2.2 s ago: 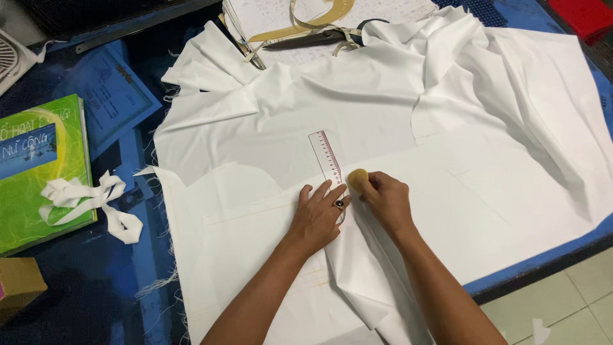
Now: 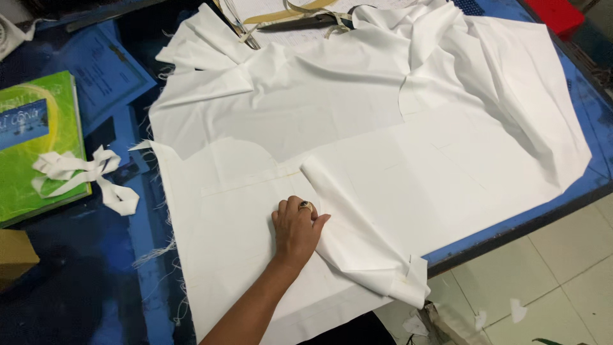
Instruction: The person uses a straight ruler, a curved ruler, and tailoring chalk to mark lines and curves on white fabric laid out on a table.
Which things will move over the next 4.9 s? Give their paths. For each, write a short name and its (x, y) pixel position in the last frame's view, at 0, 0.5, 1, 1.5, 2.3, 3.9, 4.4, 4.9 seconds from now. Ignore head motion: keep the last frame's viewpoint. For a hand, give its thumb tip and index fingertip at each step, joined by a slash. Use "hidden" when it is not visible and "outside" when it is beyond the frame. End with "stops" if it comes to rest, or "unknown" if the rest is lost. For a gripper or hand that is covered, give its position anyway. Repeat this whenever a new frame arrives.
clear straight ruler with red markings: hidden hidden (313, 179) (315, 321) (358, 243) hidden hidden (349, 242)
yellow tailor's chalk: hidden hidden (447, 180) (423, 228) (429, 121) hidden hidden (423, 176)
large dark tailor's scissors: (305, 23) (305, 23) (305, 23) (305, 23) (305, 23) (306, 26) outside outside
pale measuring tape: (326, 15) (326, 15) (326, 15) (326, 15) (326, 15) (326, 15) outside (345, 11)
small white fabric piece: (356, 241) (357, 232) (317, 250) (301, 243) stops
left hand: (326, 218)/(313, 222) (389, 264)/(402, 252) (311, 273)/(316, 266) (333, 312)/(300, 316) (387, 267)/(351, 264) unknown

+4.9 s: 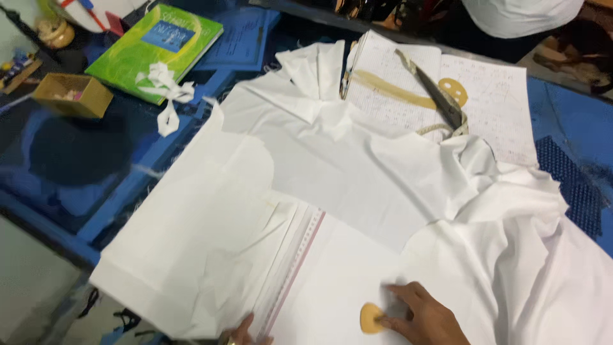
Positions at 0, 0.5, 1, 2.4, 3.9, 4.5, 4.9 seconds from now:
clear straight ruler with red markings: (278, 302) (246, 319) (248, 327) (248, 335) (245, 335) (245, 338) (241, 340)
yellow tailor's chalk: (372, 318) (371, 320) (292, 323) (289, 319) (288, 317) (312, 233) (309, 237)
left hand: (269, 337)/(252, 313) outside/(227, 333) outside/(238, 334) outside/(239, 336) outside/(239, 334) outside/(234, 340) outside/(232, 341)
right hand: (381, 319)/(388, 289) (371, 334)/(382, 311) (290, 332)/(291, 320) (286, 327)/(291, 318) (286, 325)/(290, 320) (316, 237)/(313, 233) (308, 240)/(309, 239)

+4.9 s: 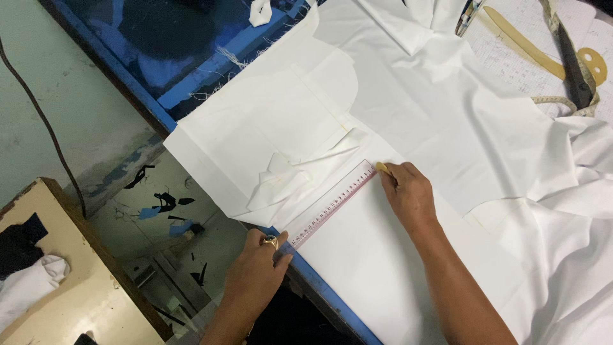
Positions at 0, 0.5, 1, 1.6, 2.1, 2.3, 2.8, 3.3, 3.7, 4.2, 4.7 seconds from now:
clear straight ruler with red markings: (293, 238) (293, 235) (295, 243) (276, 162) (244, 105) (290, 199) (316, 272) (315, 271) (312, 267) (296, 247) (273, 144)
yellow tailor's chalk: (383, 169) (395, 321) (411, 333) (435, 318) (420, 301) (436, 297) (421, 277) (409, 233) (400, 228) (432, 272) (479, 333)
left hand: (290, 257)/(284, 236) (286, 260)/(283, 236) (295, 268)/(287, 239) (275, 153)/(266, 147) (248, 98)/(251, 101) (279, 201)/(286, 190) (312, 294)/(312, 267) (313, 290)/(313, 267) (309, 288)/(308, 261) (288, 273)/(284, 245) (281, 150)/(290, 134)
right hand: (381, 172)/(382, 172) (392, 318)/(389, 319) (403, 337)/(396, 339) (427, 317)/(422, 315) (413, 297)/(417, 303) (430, 299)/(428, 298) (420, 280)/(415, 280) (409, 241)/(406, 233) (400, 236)/(398, 225) (437, 281)/(436, 289) (485, 333)/(487, 322)

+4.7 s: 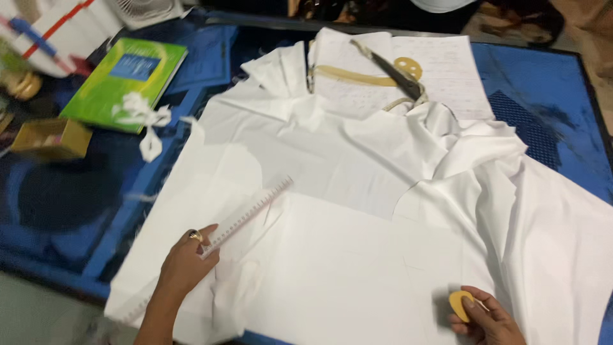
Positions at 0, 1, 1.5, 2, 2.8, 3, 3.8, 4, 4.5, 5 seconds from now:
clear straight ruler with red markings: (211, 247) (297, 229) (297, 229) (297, 229) (200, 227) (201, 227) (196, 221) stops
yellow tailor's chalk: (461, 305) hidden hidden outside (479, 321) (452, 294) (431, 285) (431, 286) hidden hidden
yellow French curve ruler: (374, 80) (374, 80) (365, 57) (438, 97) (400, 279) (379, 268) (363, 264) stops
left hand: (214, 252)/(217, 233) (341, 78)/(332, 80) (357, 21)/(355, 23) (446, 83)/(468, 73) (282, 238)/(285, 216) (274, 226)/(271, 211) (323, 277)/(321, 251) stops

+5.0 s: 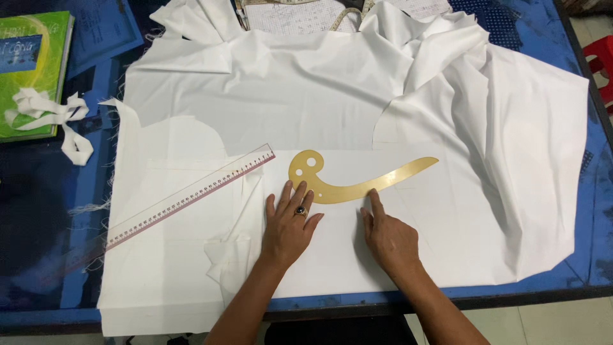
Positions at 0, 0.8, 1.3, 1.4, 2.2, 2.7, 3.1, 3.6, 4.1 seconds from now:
left hand: (323, 215)/(312, 193) (321, 214)/(312, 193) (324, 217)/(312, 193) (328, 221)/(314, 195) (332, 222)/(314, 193) (332, 222)/(315, 193) (332, 222)/(315, 193) (332, 222)/(316, 193) (322, 199)/(315, 192)

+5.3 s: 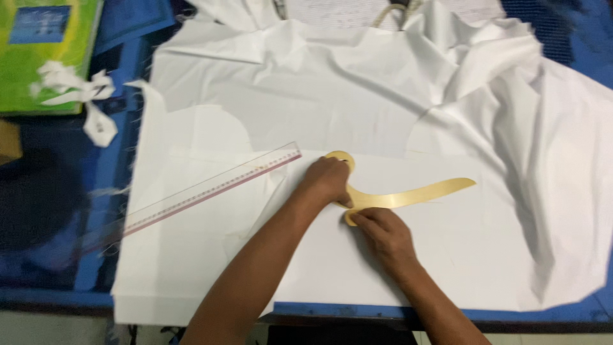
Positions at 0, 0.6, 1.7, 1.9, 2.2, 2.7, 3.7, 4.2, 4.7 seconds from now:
yellow tailor's chalk: (351, 218) (427, 203) (364, 216) (348, 214) (326, 201) (359, 192) (422, 176) (428, 169) (530, 184)
yellow French curve ruler: (383, 201) (387, 201) (384, 203) (382, 204) (380, 203) (377, 203) (382, 201) (395, 202) (467, 193)
left hand: (351, 199)/(341, 180) (349, 201)/(340, 182) (341, 198)/(339, 180) (340, 196)/(342, 179) (340, 195)/(343, 178) (340, 197)/(342, 177) (369, 308)/(358, 266) (286, 267)/(284, 257) (245, 221)/(245, 215)
right hand: (362, 220)/(355, 219) (443, 209)/(432, 203) (373, 220)/(367, 214) (349, 219)/(349, 214) (324, 205)/(331, 205) (316, 187)/(317, 195) (421, 184)/(428, 181) (429, 174)/(438, 165) (532, 185)/(537, 194)

